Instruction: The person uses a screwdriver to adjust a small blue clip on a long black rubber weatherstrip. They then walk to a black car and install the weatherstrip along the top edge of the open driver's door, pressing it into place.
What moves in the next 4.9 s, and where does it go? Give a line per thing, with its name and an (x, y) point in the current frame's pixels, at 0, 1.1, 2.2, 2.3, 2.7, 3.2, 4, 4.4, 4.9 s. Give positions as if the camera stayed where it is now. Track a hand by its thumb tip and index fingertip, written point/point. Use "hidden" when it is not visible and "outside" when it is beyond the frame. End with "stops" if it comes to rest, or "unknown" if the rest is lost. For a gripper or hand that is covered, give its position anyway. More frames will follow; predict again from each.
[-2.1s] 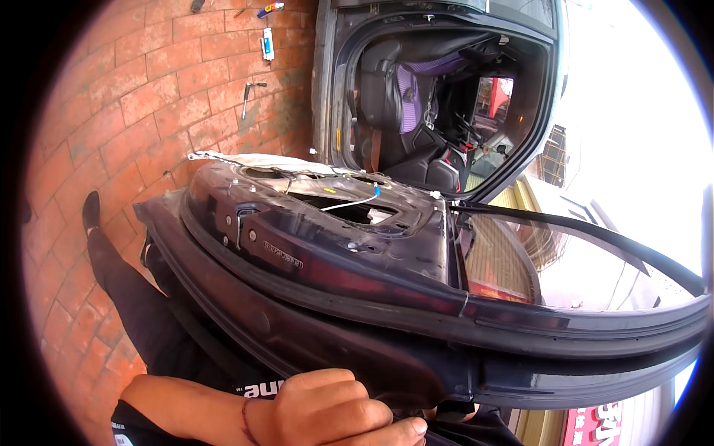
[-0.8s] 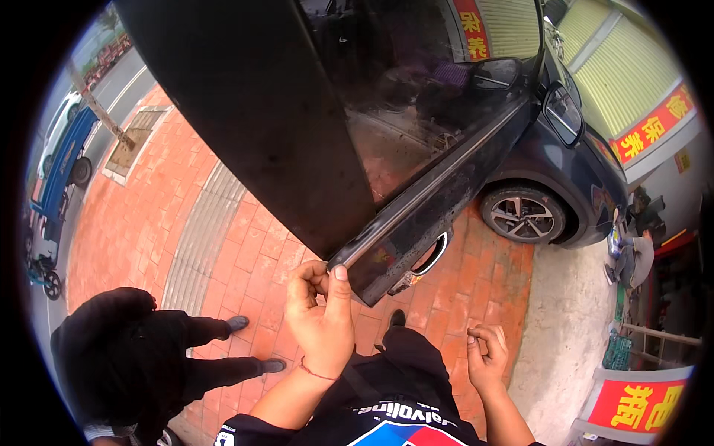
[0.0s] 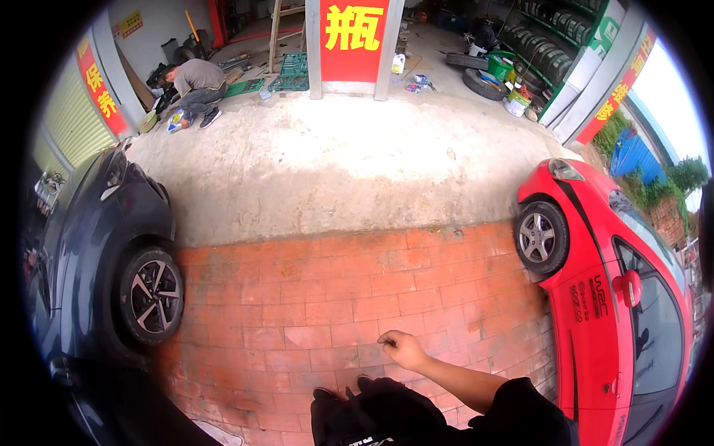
blue-handled screwdriver: hidden hidden (449, 92) (447, 87) (409, 72) (340, 125) (141, 441) hidden hidden
left hand: (218, 440)/(216, 440) (374, 154)/(371, 160) (481, 84)/(486, 88) (482, 90)/(485, 95) (474, 137)/(474, 144) (481, 182)/(481, 188) (370, 411)/(369, 412) outside outside
right hand: (382, 347)/(379, 342) (449, 97)/(449, 100) (445, 90)/(447, 91) (446, 86)/(448, 86) (411, 72)/(410, 73) (343, 129)/(341, 131) outside unknown

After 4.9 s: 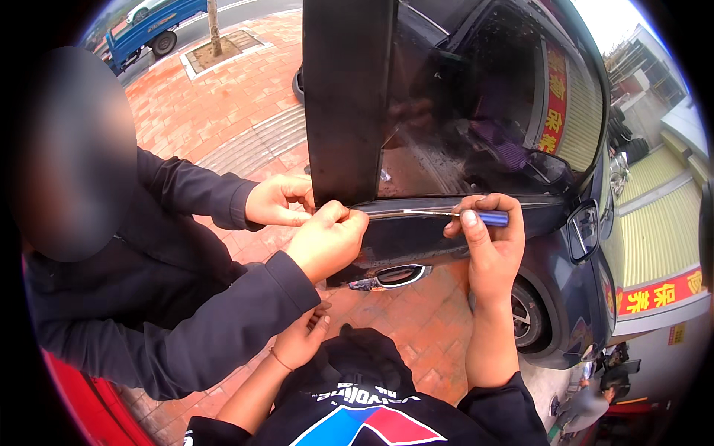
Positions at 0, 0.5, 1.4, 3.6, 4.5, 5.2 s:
blue-handled screwdriver: (466, 215) (408, 195) (340, 194) hidden hidden hidden
black car door: (446, 195) (446, 195) (458, 266) (423, 232) (407, 228) (397, 217)
left hand: (327, 323)/(327, 310) (331, 297)/(332, 285) (338, 246)/(318, 216) (337, 242)/(320, 220) (346, 249)/(324, 218) (343, 248)/(328, 229)
right hand: (464, 215)/(478, 202) (402, 211)/(428, 181) (328, 205)/(365, 182) (437, 241)/(452, 208) (402, 242)/(426, 201) (405, 250)/(420, 223)

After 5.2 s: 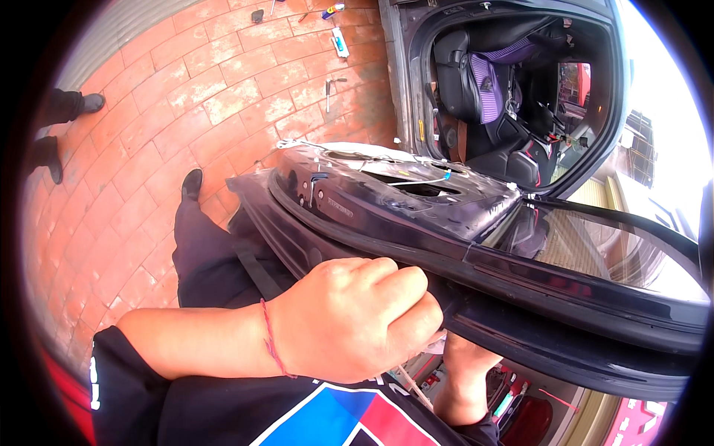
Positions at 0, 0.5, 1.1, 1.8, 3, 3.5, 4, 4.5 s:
blue-handled screwdriver: hidden hidden hidden (390, 414) (584, 311) (570, 318) (561, 316) (554, 322)
black and chrome weatherstrip: hidden hidden hidden (544, 279) (561, 334) (570, 336) (533, 309) (529, 313)
black car door: (446, 245) (437, 241) (447, 242) (540, 284) (569, 313) (583, 309) (570, 313) (570, 312)
left hand: (414, 337)/(405, 312) (418, 350)/(383, 326) (410, 331)/(383, 309) (347, 406)/(375, 350) (550, 363)/(537, 347) (532, 369)/(517, 351) (534, 362)/(525, 346) (534, 367)/(524, 337)

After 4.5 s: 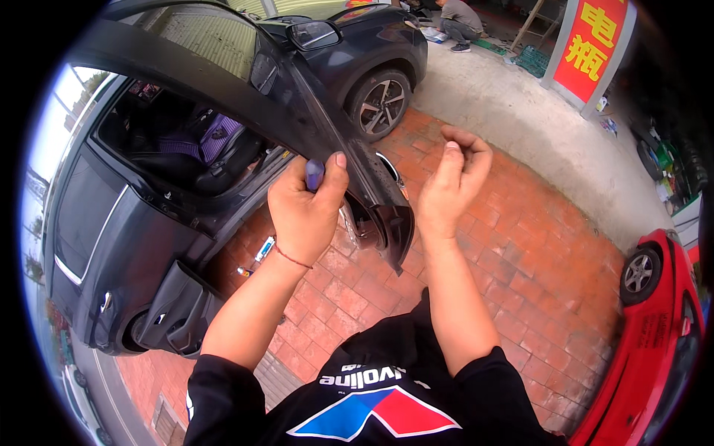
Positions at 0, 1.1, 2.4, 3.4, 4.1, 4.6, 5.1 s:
blue-handled screwdriver: (314, 175) (327, 242) (352, 169) (368, 245) (350, 227) (347, 238) (351, 250)
black and chrome weatherstrip: (327, 123) (327, 123) (324, 122) (372, 180) (368, 175) (377, 130) (354, 138)
black car door: (307, 123) (313, 121) (306, 140) (360, 162) (334, 155) (326, 127) (319, 133)
left hand: (342, 158)/(333, 175) (345, 230)/(324, 237) (369, 219)/(366, 221) (368, 229)/(361, 227) (353, 205)/(346, 208) (352, 209)/(345, 212) (363, 217)/(346, 219)
right hand: (455, 149)/(458, 137) (415, 235)/(410, 220) (360, 183)/(353, 163) (386, 132)/(381, 143) (388, 147)/(384, 148) (359, 178)/(364, 176) (349, 179)/(341, 156)

